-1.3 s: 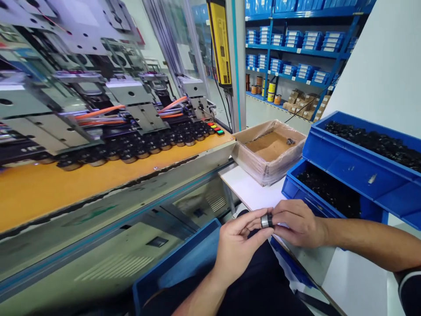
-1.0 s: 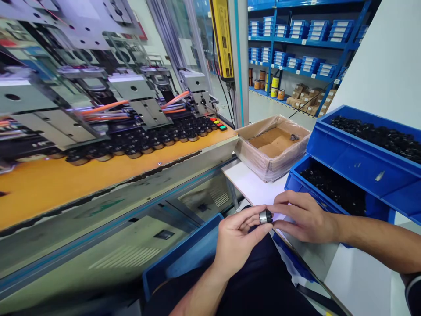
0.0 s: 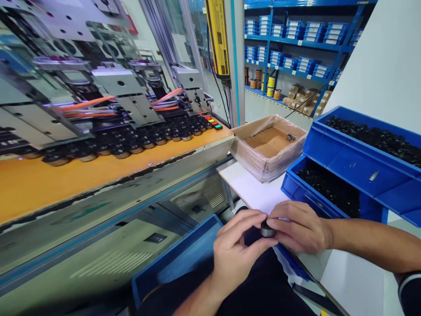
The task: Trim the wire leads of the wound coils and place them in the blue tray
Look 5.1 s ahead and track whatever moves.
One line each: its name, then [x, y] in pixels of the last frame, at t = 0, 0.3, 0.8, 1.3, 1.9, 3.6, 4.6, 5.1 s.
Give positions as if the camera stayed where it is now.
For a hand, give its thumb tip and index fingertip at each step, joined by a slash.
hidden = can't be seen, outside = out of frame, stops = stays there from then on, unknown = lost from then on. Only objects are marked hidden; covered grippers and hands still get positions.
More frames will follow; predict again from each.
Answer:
metal stator core: [267, 232] [269, 234] [267, 223] [268, 223] [118, 162] hidden hidden hidden
black plastic end cap: [267, 225] [269, 230] [267, 217] [268, 219] [117, 158] hidden hidden hidden
left hand: [278, 239]/[270, 218] [276, 240]/[273, 227] [264, 225]/[266, 204] [267, 227]/[268, 214] [126, 164]/[122, 163] outside unknown
right hand: [277, 232]/[268, 227] [276, 234]/[267, 231] [271, 226]/[265, 219] [274, 226]/[265, 218] [272, 225]/[260, 215] [147, 260]/[117, 265] unknown

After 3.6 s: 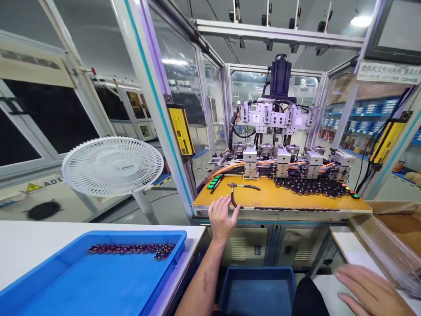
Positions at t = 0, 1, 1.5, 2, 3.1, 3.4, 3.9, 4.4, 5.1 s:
green-handled wire cutters: [237, 190] [232, 182] [225, 173] [214, 160] [241, 158] [247, 161] [259, 126] [242, 131] [242, 133]
left hand: [238, 206]/[233, 198] [224, 183]/[230, 203] unknown
right hand: [337, 278]/[326, 267] [246, 179]/[242, 180] [233, 133]/[235, 127] [216, 130]/[215, 131] unknown

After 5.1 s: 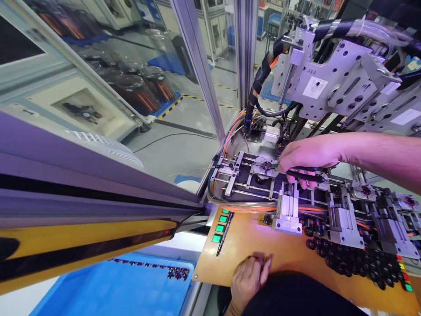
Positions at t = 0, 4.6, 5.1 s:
green-handled wire cutters: [289, 172] outside outside
right hand: [277, 177]/[284, 176] outside outside

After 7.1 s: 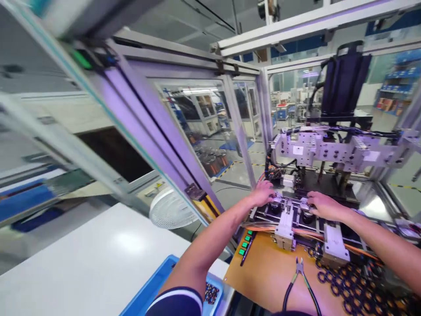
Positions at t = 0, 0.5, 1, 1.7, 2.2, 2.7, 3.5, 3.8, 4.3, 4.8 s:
copper-wound coil: [274, 195] [272, 196] [258, 275] [266, 275] stops
copper-wound coil: hidden [309, 200] [298, 225] [275, 275] stops
copper-wound coil: [354, 211] [354, 211] [354, 211] [354, 211] [352, 210] [359, 209] [268, 268] stops
copper-wound coil: hidden hidden hidden [404, 227] [407, 226] [414, 219] [276, 266] stops
black unwound stator core: hidden hidden hidden hidden hidden hidden hidden [323, 272] [323, 275] [304, 299]
left hand: [276, 197]/[277, 191] [276, 197]/[275, 192] [262, 278]/[260, 276] [305, 231]/[303, 222] [352, 220]/[353, 215] [361, 217]/[359, 214] [267, 285]/[267, 281] [264, 294]/[262, 285] [292, 300]/[292, 289] [304, 310]/[306, 292]

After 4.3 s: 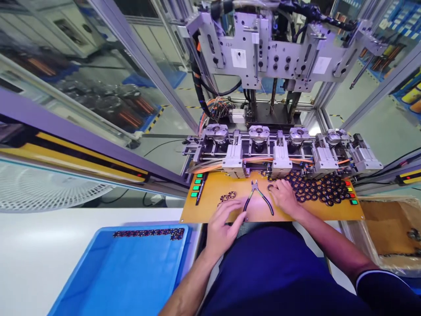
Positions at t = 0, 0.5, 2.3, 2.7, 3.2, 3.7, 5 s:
black unwound stator core: [271, 188] [250, 210] [215, 127] stops
black unwound stator core: hidden hidden hidden hidden [283, 188] [261, 207] [258, 128]
left hand: [244, 213]/[243, 206] [252, 216]/[252, 204] [226, 201]/[214, 189] [226, 200]/[215, 188] [228, 202]/[214, 190] [261, 211]/[264, 202] [222, 198]/[212, 188]
right hand: [270, 191]/[266, 194] [255, 212]/[251, 213] [224, 130]/[218, 133] [227, 133]/[214, 129] [284, 193]/[280, 191] [265, 213]/[260, 211] [259, 129]/[257, 134]

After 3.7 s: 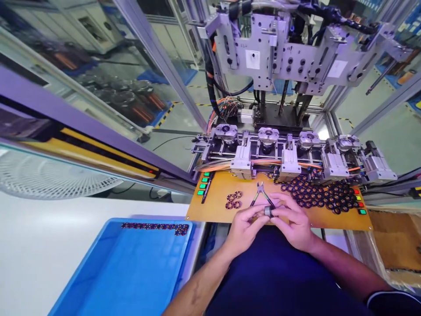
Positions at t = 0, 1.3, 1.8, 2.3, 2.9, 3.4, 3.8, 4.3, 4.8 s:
black unwound stator core: [268, 212] [267, 130] stops
left hand: [267, 215]/[270, 206] [228, 198]/[218, 187] [228, 197]/[218, 187] stops
right hand: [273, 218]/[268, 215] [268, 131]/[266, 136] unknown

